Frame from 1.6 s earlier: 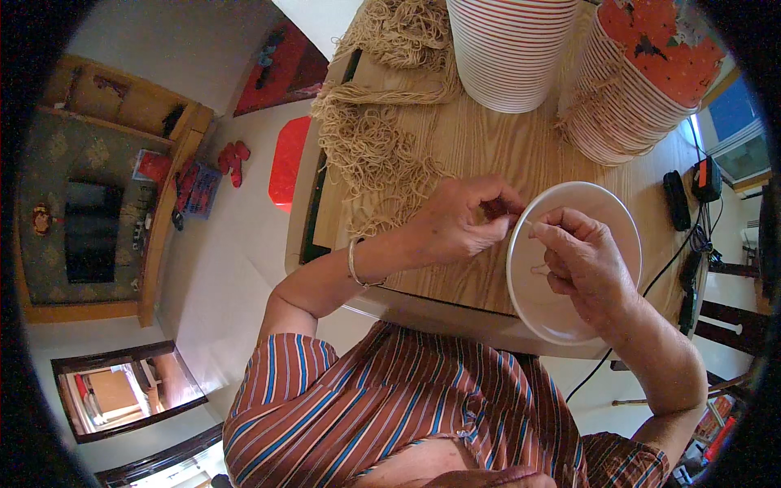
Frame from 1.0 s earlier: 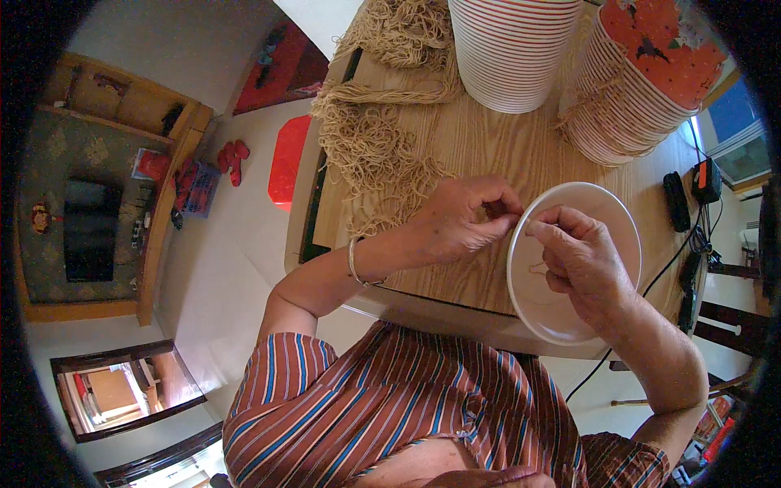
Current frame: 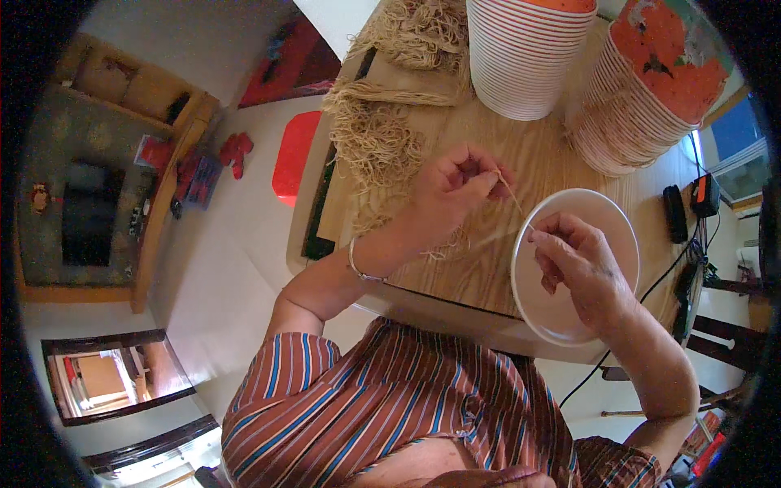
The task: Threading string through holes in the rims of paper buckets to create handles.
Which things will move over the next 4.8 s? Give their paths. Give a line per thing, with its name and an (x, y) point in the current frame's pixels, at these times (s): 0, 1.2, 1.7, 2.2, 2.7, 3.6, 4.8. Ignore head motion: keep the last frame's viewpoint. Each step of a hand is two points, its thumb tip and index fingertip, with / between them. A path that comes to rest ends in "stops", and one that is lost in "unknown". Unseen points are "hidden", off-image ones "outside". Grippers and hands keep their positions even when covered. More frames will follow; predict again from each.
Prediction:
orange Halloween paper bucket: (575, 267) (567, 261) (564, 270) (560, 274) (566, 267) (560, 269) (552, 281)
piece of tan twine: (520, 210) (552, 265) (549, 277) (546, 272) (541, 256) (543, 215) (535, 274)
left hand: (493, 177)/(496, 175) (558, 204)/(565, 194) (532, 259)/(534, 249) (532, 259)/(535, 249) (520, 226)/(522, 218) (533, 204)/(544, 209) (534, 196)/(541, 204)
right hand: (538, 239)/(533, 243) (539, 218)/(548, 216) (545, 206)/(547, 230) (541, 212)/(541, 235) (541, 216)/(542, 222) (549, 245)/(531, 218) (548, 216)/(546, 199)

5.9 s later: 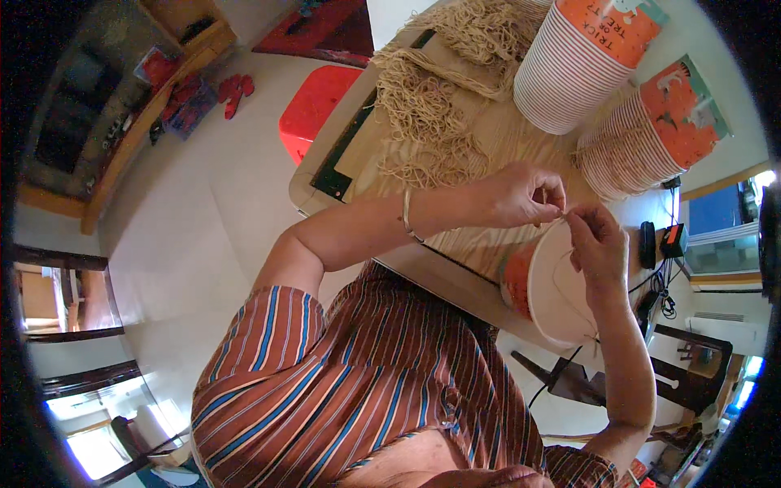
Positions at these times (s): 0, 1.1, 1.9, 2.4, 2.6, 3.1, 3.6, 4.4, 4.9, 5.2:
orange Halloween paper bucket: (559, 281) (558, 288) (556, 290) (557, 293) (558, 295) (564, 296) (566, 286) (567, 269) stops
piece of tan twine: (555, 271) (552, 274) (562, 229) (552, 279) (550, 282) (564, 275) (571, 228) (561, 246) stops
left hand: (559, 218)/(555, 212) (560, 223)/(558, 224) (558, 228)/(558, 229) (561, 237)/(559, 229) (560, 237)/(558, 229) (561, 234)/(563, 233) (566, 228)/(565, 232) (563, 210)/(561, 212) stops
right hand: (570, 217)/(570, 218) (574, 228)/(578, 225) (570, 243)/(574, 236) (571, 240)/(576, 237) (574, 237)/(576, 236) (577, 231)/(577, 238) (573, 237)/(582, 226) (575, 196)/(569, 207) (576, 199)/(573, 206) (584, 198)/(580, 210)

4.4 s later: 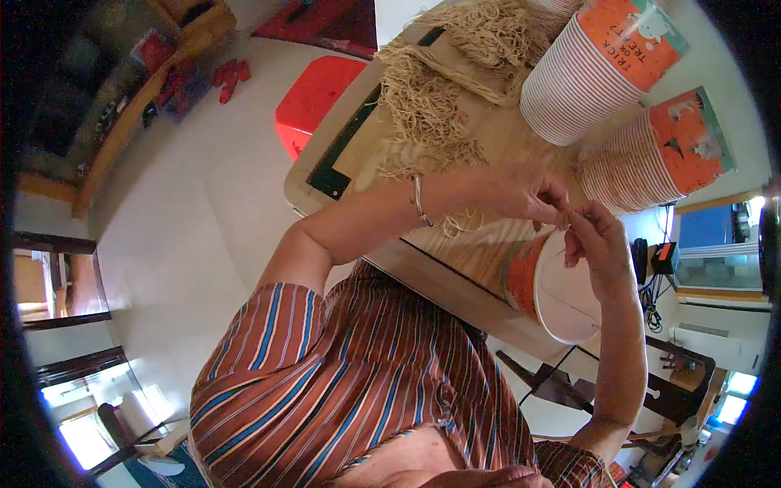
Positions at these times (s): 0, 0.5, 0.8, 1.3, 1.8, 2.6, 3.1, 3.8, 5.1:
piece of tan twine: (556, 259) (555, 260) (557, 263) (555, 263) (554, 262) (564, 243) (567, 245) stops
left hand: (562, 225)/(560, 226) (561, 227)/(559, 228) (559, 229)/(558, 230) (560, 230)/(560, 230) (558, 233)/(560, 231) (562, 233)/(560, 232) (565, 235)/(563, 234) (556, 239)/(557, 236) (560, 255)/(563, 245)
right hand: (575, 211)/(568, 221) (576, 215)/(572, 221) (583, 214)/(578, 226) (570, 228)/(571, 227) (580, 219)/(573, 234) (572, 234)/(572, 224) (575, 231)/(573, 244) (580, 241)/(579, 245) (575, 245)/(578, 243)

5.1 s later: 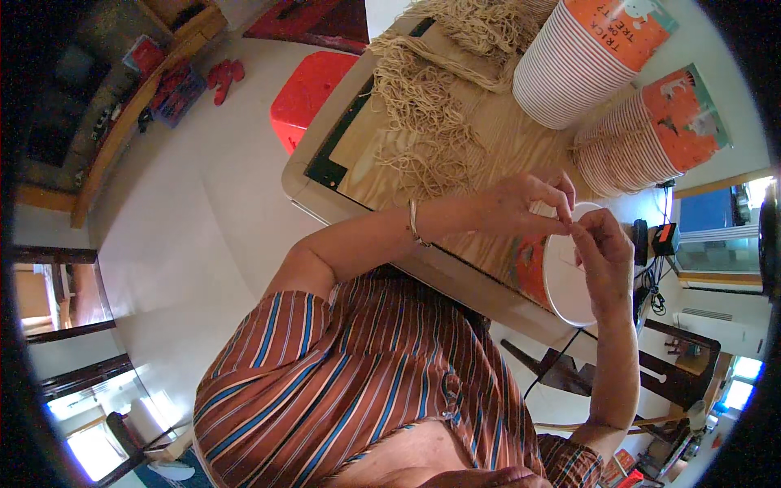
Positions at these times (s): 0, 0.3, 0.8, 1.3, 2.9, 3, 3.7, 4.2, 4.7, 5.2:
orange Halloween paper bucket: (565, 266) (567, 263) (569, 269) (567, 270) (560, 302) (561, 303) (571, 293) (720, 221) hidden hidden
piece of tan twine: (570, 232) (574, 230) (576, 231) (576, 233) (554, 243) (556, 243) (572, 243) hidden hidden hidden
left hand: (562, 237)/(564, 227) (556, 239)/(558, 230) (551, 225)/(561, 221) (559, 229)/(559, 210) (560, 226)/(562, 216) (562, 227)/(565, 215) (572, 247)/(567, 237) (711, 201)/(731, 188) unknown
right hand: (576, 226)/(579, 224) (592, 221)/(602, 206) (600, 222)/(609, 211) (590, 223)/(601, 210) (596, 261)/(591, 258) (599, 262)/(594, 256) (592, 328)/(589, 332) (707, 284)/(711, 274) unknown

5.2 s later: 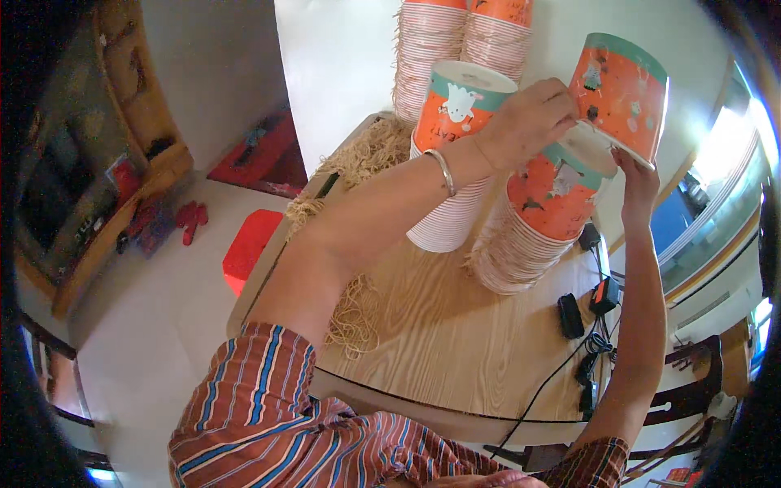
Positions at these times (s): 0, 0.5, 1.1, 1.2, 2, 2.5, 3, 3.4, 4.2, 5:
orange Halloween paper bucket: (620, 98) (598, 120) (585, 136) (585, 140) (576, 154) (570, 156) (569, 156) (567, 163) (566, 170) (563, 172)
left hand: (570, 126)/(570, 114) (533, 151)/(545, 139) (522, 168)/(533, 159) (520, 171)/(531, 162) (512, 186)/(519, 179) (509, 190)/(515, 182) (510, 192)/(516, 184) (507, 193)/(512, 186) (503, 203)/(508, 194) (500, 205)/(504, 198)
right hand: (623, 150)/(627, 140) (608, 176)/(610, 162) (609, 187)/(605, 174) (610, 186)/(605, 175) (603, 196)/(598, 190) (602, 196)/(597, 189) (599, 194)/(595, 185) (598, 198)/(595, 190) (595, 205)/(592, 197) (589, 206)/(584, 199)

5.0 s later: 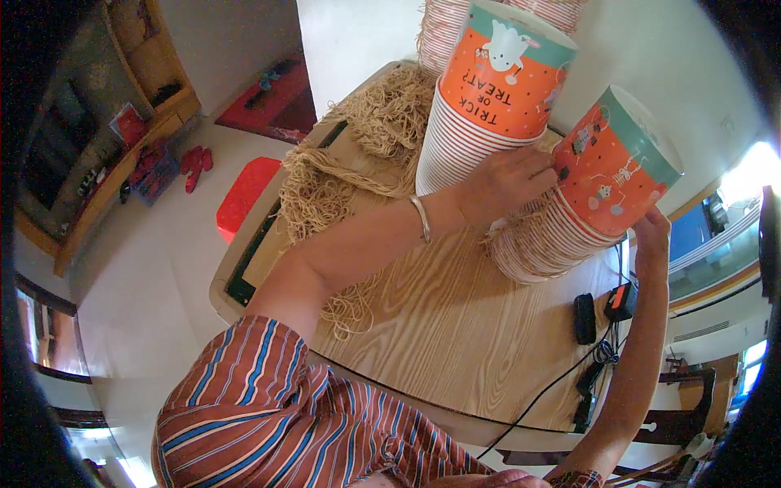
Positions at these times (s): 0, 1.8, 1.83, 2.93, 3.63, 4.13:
nested orange trick-or-treat paper buckets: (505, 71) (505, 71) (505, 71) outside (401, 174) (386, 215)
left hand: (539, 187)/(546, 180) (515, 99)/(488, 10) (519, 84)/outside outside (354, 131)/(343, 94) (356, 201)/(336, 162)
right hand: (633, 206)/(627, 195) (617, 252)/(611, 240) (604, 258)/(599, 247) (469, 287)/(465, 282) (466, 265)/(442, 251) (443, 271)/(431, 268)

